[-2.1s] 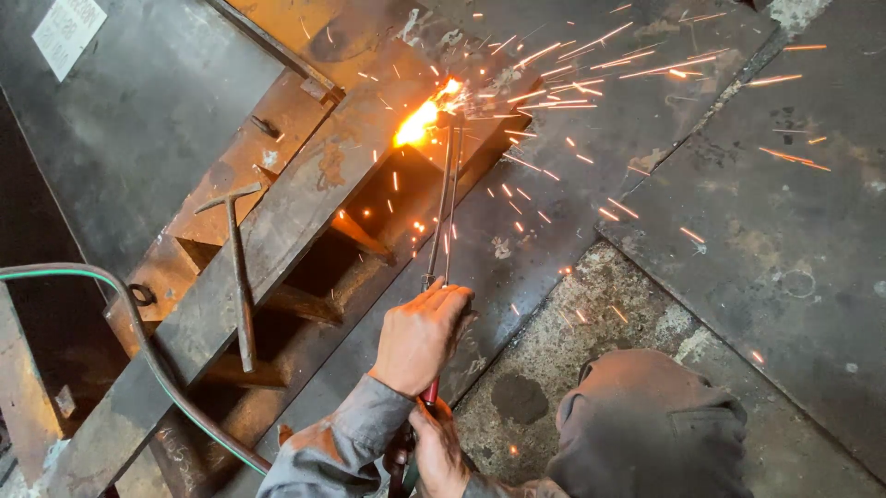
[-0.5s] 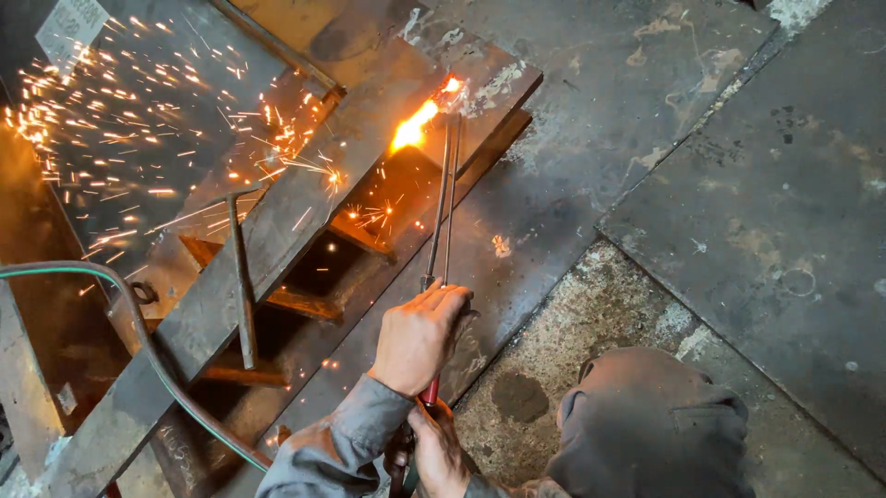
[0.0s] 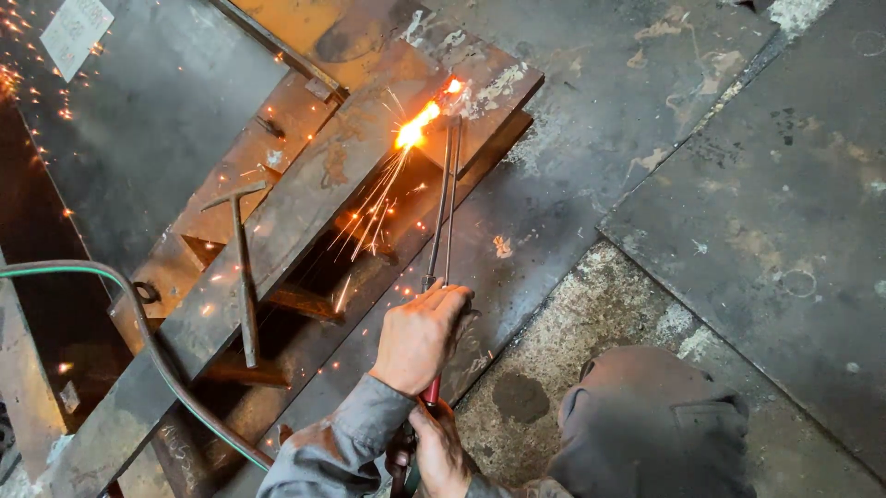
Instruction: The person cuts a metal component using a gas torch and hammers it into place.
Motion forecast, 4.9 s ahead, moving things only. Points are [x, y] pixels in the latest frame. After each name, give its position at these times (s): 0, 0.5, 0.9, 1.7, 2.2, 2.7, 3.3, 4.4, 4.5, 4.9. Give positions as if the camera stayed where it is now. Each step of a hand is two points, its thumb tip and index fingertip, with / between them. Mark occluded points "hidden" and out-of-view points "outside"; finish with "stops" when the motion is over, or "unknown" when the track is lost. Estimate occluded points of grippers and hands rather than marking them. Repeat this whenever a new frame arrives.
gas cutting torch with red handle: [439, 266] [438, 266] [437, 266] [438, 266] [437, 264] [438, 265] [437, 266] [422, 256] [439, 246] [433, 218]
left hand: [470, 318]/[466, 296] [470, 319]/[464, 296] [470, 319]/[463, 299] [470, 317]/[464, 296] [470, 318]/[464, 295] [469, 317]/[465, 294] [472, 317]/[464, 296] [457, 336]/[460, 304] [449, 335]/[453, 305] [432, 331]/[437, 292]

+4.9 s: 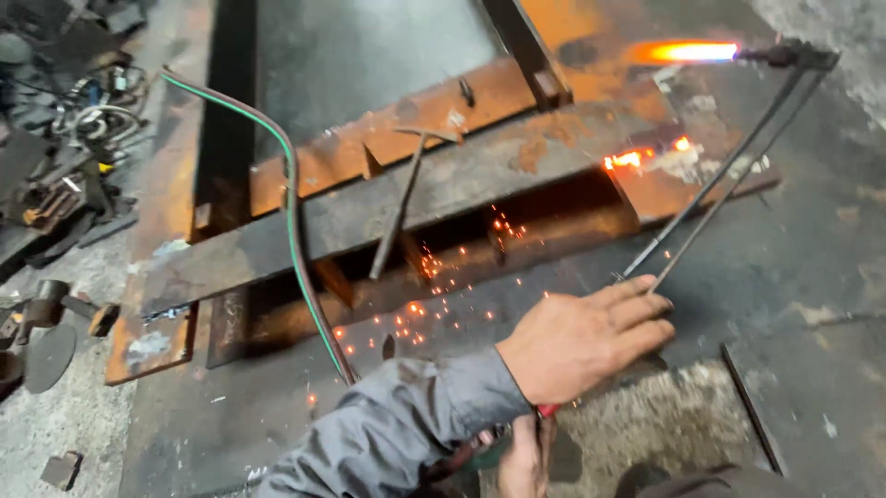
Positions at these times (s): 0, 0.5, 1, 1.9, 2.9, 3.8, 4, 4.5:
gas cutting torch with red handle: [653, 256] [534, 206] [234, 212] [241, 204] [280, 204] [292, 207] [286, 211] [285, 216]
metal chipping hammer: [404, 196] [404, 196] [404, 196] [578, 207] [720, 219] [741, 206] [687, 228] [661, 225]
left hand: [634, 353]/[665, 324] [528, 320]/[509, 272] [289, 298]/[252, 266] [277, 265]/[251, 249] [312, 271]/[294, 256] [322, 274]/[302, 261] [319, 276]/[299, 262] [312, 273]/[297, 262]
right hand: [508, 416]/[518, 388] [531, 354]/[506, 327] [413, 292]/[388, 266] [607, 263]/[635, 249] [726, 272]/[775, 289] [766, 273]/[820, 296] [725, 278]/[780, 298] [699, 285]/[755, 300]

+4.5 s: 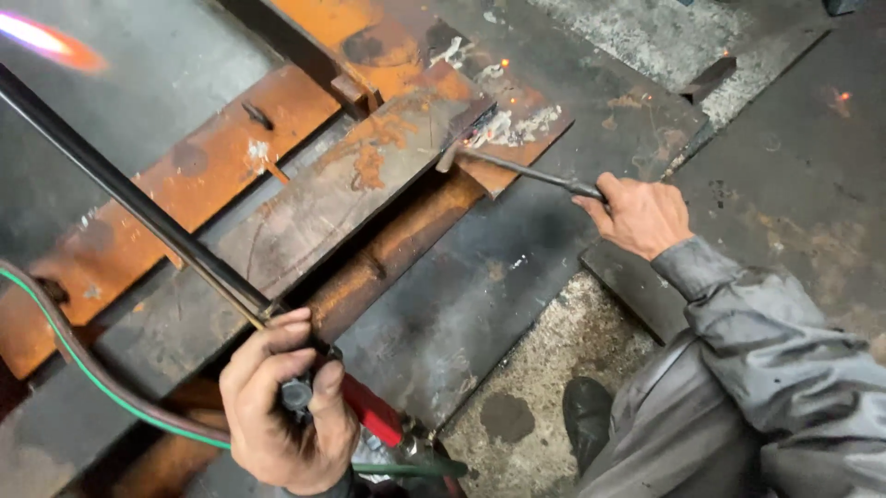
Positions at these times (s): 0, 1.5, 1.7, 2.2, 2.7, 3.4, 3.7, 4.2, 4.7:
gas cutting torch with red handle: [249, 299] [257, 293] [251, 291] [256, 302] [250, 293] [253, 292] [258, 290] [266, 292] [269, 285]
metal chipping hammer: [521, 169] [520, 182] [512, 182] [533, 165] [525, 169] [530, 181] [529, 167] [553, 141] [539, 140]
left hand: [333, 345]/[296, 345] [340, 343]/[303, 339] [341, 347]/[304, 344] [340, 350]/[304, 349] [335, 345]/[298, 347] [344, 339]/[305, 339] [348, 340]/[307, 338] [351, 341]/[313, 338] [351, 339]/[315, 343]
right hand: [575, 202]/[606, 198] [573, 209]/[602, 202] [575, 202]/[605, 199] [577, 202]/[609, 202] [571, 205]/[599, 202] [584, 209]/[616, 206] [583, 199]/[613, 199] [583, 182]/[607, 190] [571, 186]/[591, 202]

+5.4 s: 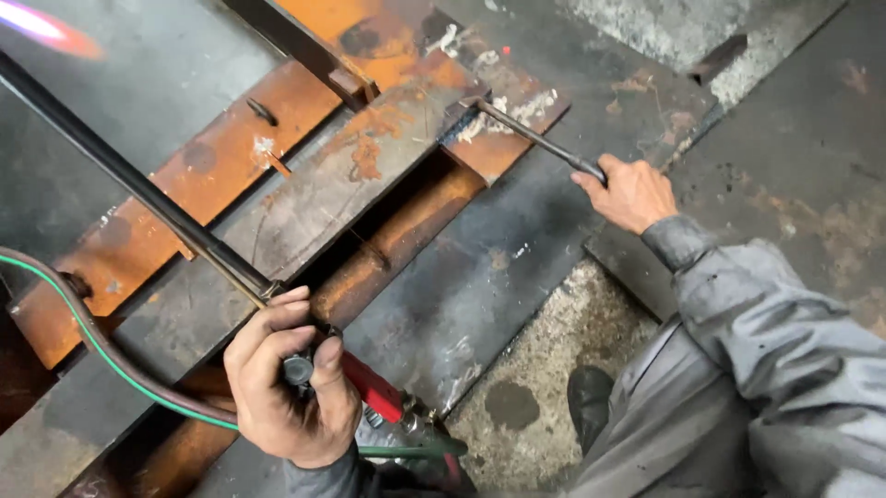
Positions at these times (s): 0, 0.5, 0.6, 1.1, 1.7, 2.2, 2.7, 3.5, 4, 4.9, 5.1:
gas cutting torch with red handle: [252, 281] [264, 272] [261, 273] [275, 275] [286, 275] [284, 279] [413, 246] [541, 237] stops
metal chipping hammer: [534, 137] [533, 114] [538, 103] [531, 133] [415, 169] [303, 202] [314, 222] stops
left hand: [338, 330]/[301, 330] [352, 325]/[315, 321] [348, 325]/[312, 321] [351, 327]/[317, 324] [365, 329]/[333, 323] [379, 333]/[338, 329] [489, 289]/[472, 275] [596, 280]/[591, 259] [594, 276]/[589, 253] stops
right hand: [574, 176]/[602, 181] [572, 177]/[597, 191] [572, 172]/[590, 191] [557, 182]/[571, 199] [458, 227]/[457, 193] [312, 284]/[315, 239] [476, 393]/[460, 371] [488, 360]/[475, 359] [487, 356]/[469, 357] [499, 349]/[476, 349] [494, 349]/[471, 353]

